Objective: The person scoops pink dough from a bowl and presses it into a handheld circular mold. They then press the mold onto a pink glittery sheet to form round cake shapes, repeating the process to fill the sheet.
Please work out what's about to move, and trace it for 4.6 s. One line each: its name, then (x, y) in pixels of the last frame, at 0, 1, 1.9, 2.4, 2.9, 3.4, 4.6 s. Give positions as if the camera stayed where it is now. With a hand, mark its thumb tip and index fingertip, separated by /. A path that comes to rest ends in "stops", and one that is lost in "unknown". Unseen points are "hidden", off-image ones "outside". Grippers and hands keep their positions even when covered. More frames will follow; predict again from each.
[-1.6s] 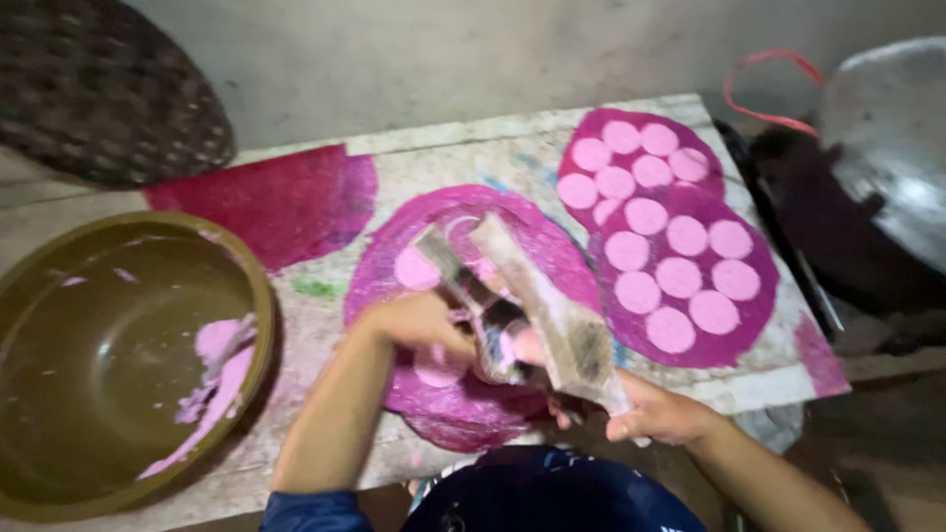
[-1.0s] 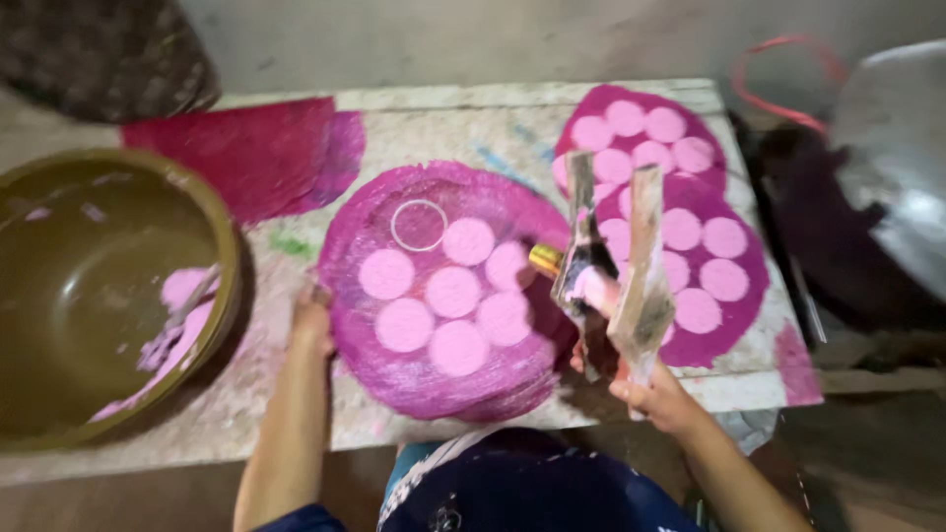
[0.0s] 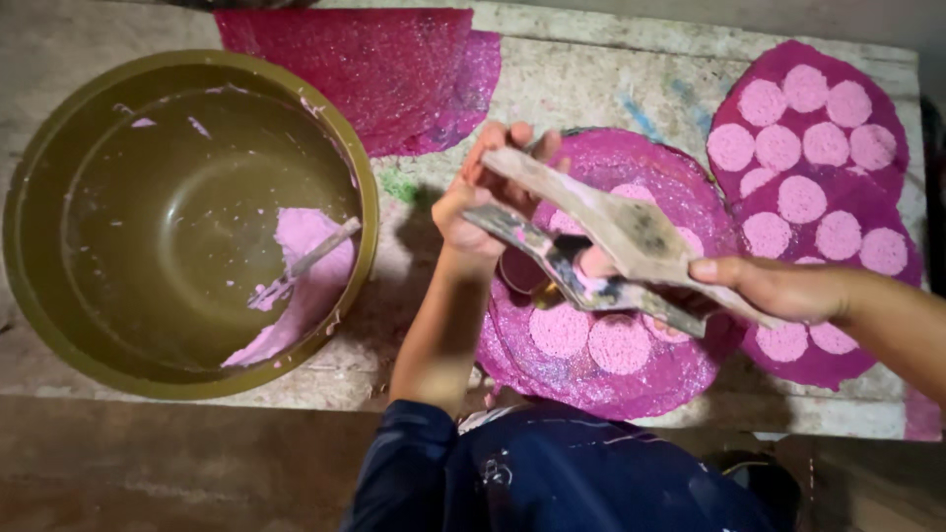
wooden dough press with brass nozzle: (613, 254) (564, 221) (554, 225) (488, 97) (432, 132) (429, 145) (429, 145)
white ring mold: (525, 267) (525, 267) (525, 267) (525, 267) (553, 259) hidden (431, 310)
left hand: (489, 199)/(495, 161) (439, 145)/(464, 143) (438, 147)/(456, 144) (465, 205)/(460, 190) (558, 300)/(525, 231) (471, 349)/(438, 315) (454, 331)/(399, 284)
right hand: (691, 267)/(674, 303) (614, 242)/(615, 261) (601, 245)/(601, 281) (534, 145)/(547, 123) (488, 166)/(483, 147) (431, 250)/(425, 241) (746, 314)/(758, 301)

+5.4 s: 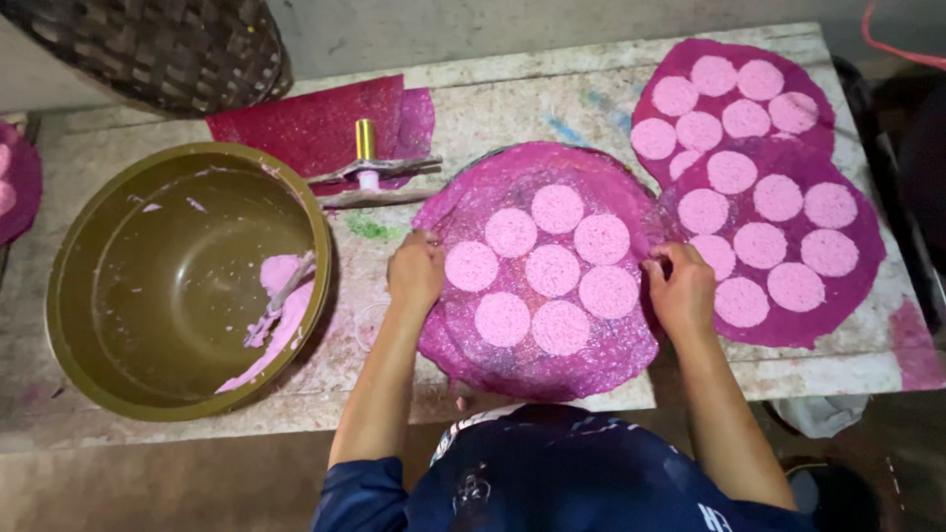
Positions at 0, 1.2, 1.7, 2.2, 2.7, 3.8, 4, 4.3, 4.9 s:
wooden dough press with brass nozzle: (368, 177) (368, 177) (368, 177) (368, 177) (367, 173) (463, 257) (449, 267) (471, 258) (468, 268)
white ring mold: hidden (399, 333) (386, 337) (376, 341) (368, 343) (453, 288) stops
round pink mesh sheet: (544, 270) (691, 274) (771, 297) stops
left hand: (438, 249)/(435, 245) (633, 183)/(632, 177) (697, 201)/(703, 184) (348, 350)/(326, 334) (372, 340)/(367, 344) (344, 216)/(368, 224) (341, 228)/(361, 240) (378, 220)/(391, 233) (374, 225)/(387, 234)
right hand: (647, 261)/(657, 251) (865, 299)/(869, 298) (885, 338)/(906, 328) (437, 215)/(432, 181) (413, 198)/(402, 147) (504, 257)/(528, 291) (482, 268)/(507, 297) (501, 260)/(534, 281) (503, 265)/(538, 297)

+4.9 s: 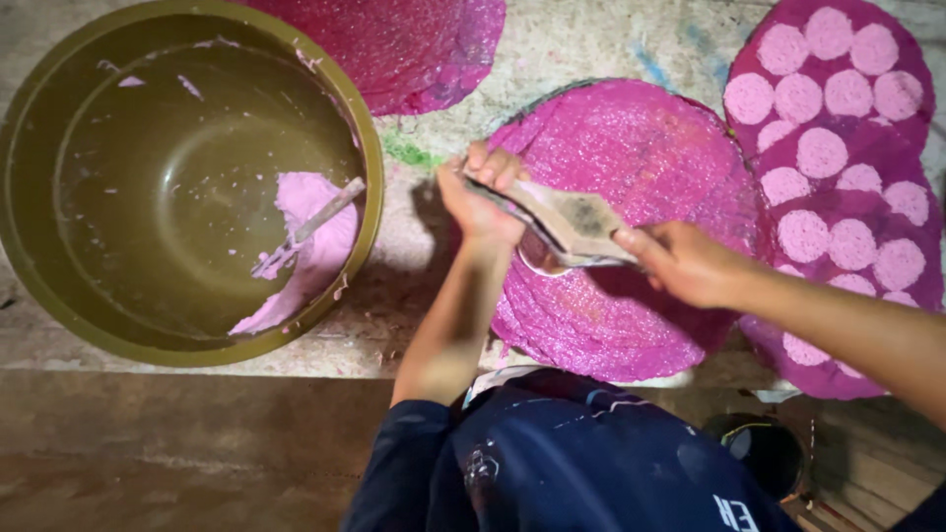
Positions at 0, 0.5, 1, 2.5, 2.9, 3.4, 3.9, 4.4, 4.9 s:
wooden dough press with brass nozzle: (569, 226) (573, 202) (702, 180) (689, 300) outside outside outside outside outside
white ring mold: (547, 248) (547, 248) (558, 247) (548, 176) stops
wooden dough spatula: (313, 225) (313, 225) (313, 225) (313, 225) (313, 225) (313, 225) (229, 295) (234, 311) (240, 328)
left hand: (457, 152)/(474, 167) (462, 128)/(477, 145) (558, 221)/(558, 203) (641, 331)/(658, 232) (521, 513)/(541, 473) (171, 500)/(181, 456) (51, 399)/(12, 388) (45, 384)/outside (32, 380)/outside
right hand: (619, 231)/(644, 272) (620, 216)/(622, 228) (757, 258)/(703, 245) (743, 362)/(749, 316) outside (326, 515)/(316, 459) (235, 279)/(217, 263) (237, 264)/(244, 258) (220, 345)/(216, 338)

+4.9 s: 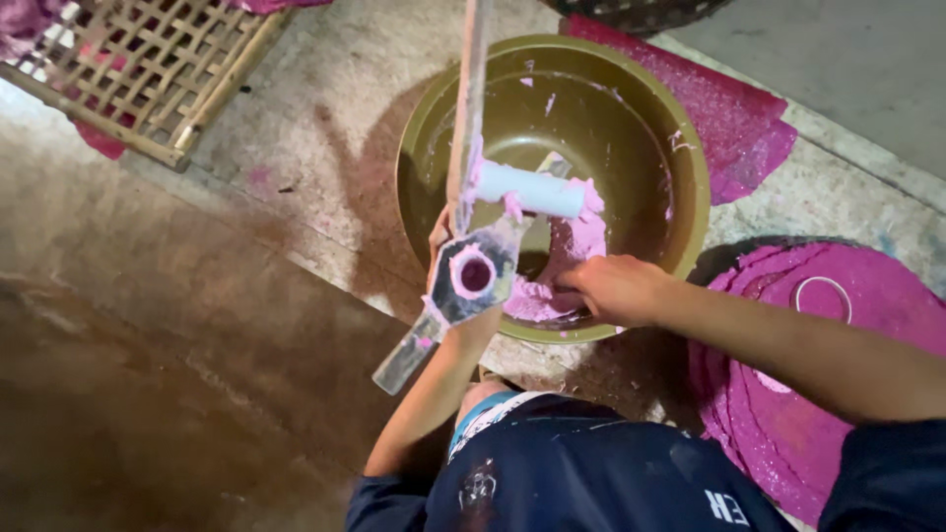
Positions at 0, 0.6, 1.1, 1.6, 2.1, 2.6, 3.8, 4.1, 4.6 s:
wooden dough press with brass nozzle: (473, 236) (542, 268) (508, 214) (525, 188) (561, 235) (541, 248) (512, 182) (535, 183) (641, 252)
wooden dough spatula: (568, 293) (631, 254) (553, 200) (585, 242) (580, 244) (608, 269) (554, 287) (575, 252) (597, 260)
left hand: (509, 245)/(484, 223) (565, 292)/(556, 232) (536, 225)/(538, 221) (539, 227)/(522, 187) (581, 248)/(567, 198) (542, 268)/(536, 259) (536, 219)/(520, 168) (539, 211)/(522, 167) (602, 319)/(616, 276)
right hand: (584, 298)/(569, 290) (693, 272)/(682, 255) (647, 273)/(635, 225) (615, 264)/(602, 234) (631, 272)/(623, 268) (737, 294)/(704, 279) (612, 318)/(592, 279) (612, 276)/(595, 236) (761, 280)/(781, 184)

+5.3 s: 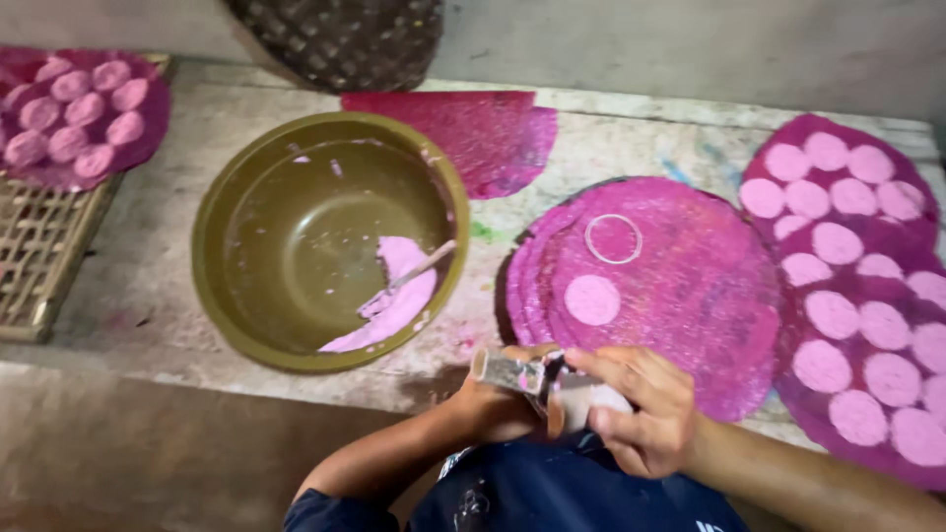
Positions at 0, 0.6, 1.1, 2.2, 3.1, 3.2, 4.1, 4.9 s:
wooden dough press with brass nozzle: (550, 387) (820, 315) (814, 288) (693, 291) (651, 253) (645, 250) (644, 252) (758, 247)
white ring mold: (613, 238) (613, 238) (613, 238) (613, 238) (613, 238) (613, 238) (613, 238) (611, 274)
left hand: (573, 419)/(574, 373) (581, 234)/(564, 203) (588, 325)/(558, 278) (600, 215)/(610, 199) (558, 185)/(573, 187) (556, 176)/(568, 181) (559, 181)/(569, 185) (609, 302)/(600, 225)
right hand: (598, 420)/(590, 403) (832, 436)/(773, 334) (820, 384)/(766, 311) (758, 317)/(726, 359) (697, 273)/(705, 318) (688, 272)/(695, 312) (685, 274)/(690, 312) (824, 297)/(749, 296)

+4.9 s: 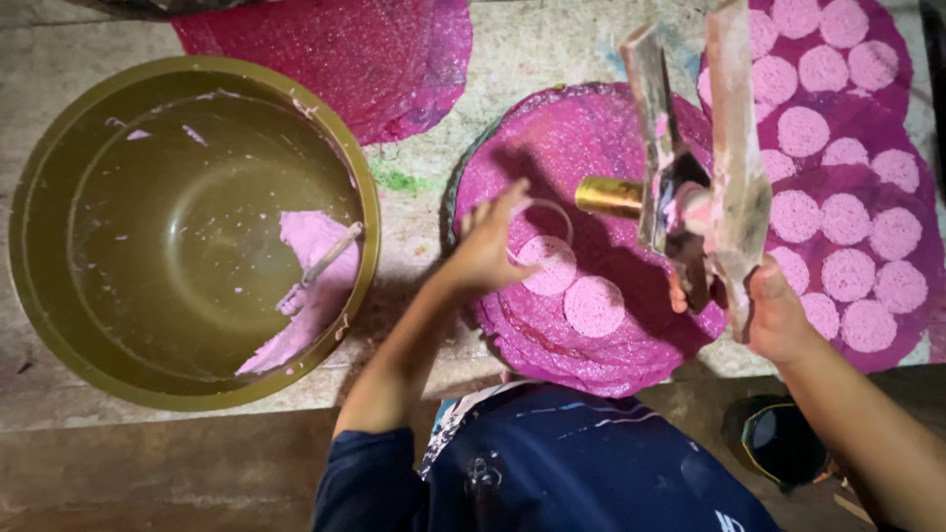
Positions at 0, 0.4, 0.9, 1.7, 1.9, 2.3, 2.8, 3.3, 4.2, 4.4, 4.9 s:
wooden dough press with brass nozzle: (698, 204) (616, 200) (511, 185) (505, 179) (533, 183) (533, 166) (605, 158) (787, 194) outside (459, 530) (62, 392)
white ring mold: (538, 232) (513, 207) (507, 209) (507, 209) (507, 209) (507, 209) (516, 208) (558, 152) (554, 175) stops
left hand: (535, 277)/(516, 181) (521, 188)/(515, 132) (355, 108)/(399, 128) (367, 99)/(401, 125) (402, 108)/(429, 128) (400, 94)/(428, 115) (506, 227)/(511, 144) (553, 195)/(567, 87) outside (362, 505)/(380, 473) (147, 409)/(124, 412)
right hand: (772, 274)/(689, 260) (670, 230)/(638, 271) (563, 191)/(576, 232) (558, 195)/(577, 230) (580, 184)/(605, 229) (578, 173)/(595, 201) (672, 202)/(633, 218) (825, 269)/(749, 272) outside outside (283, 315)/(244, 290)

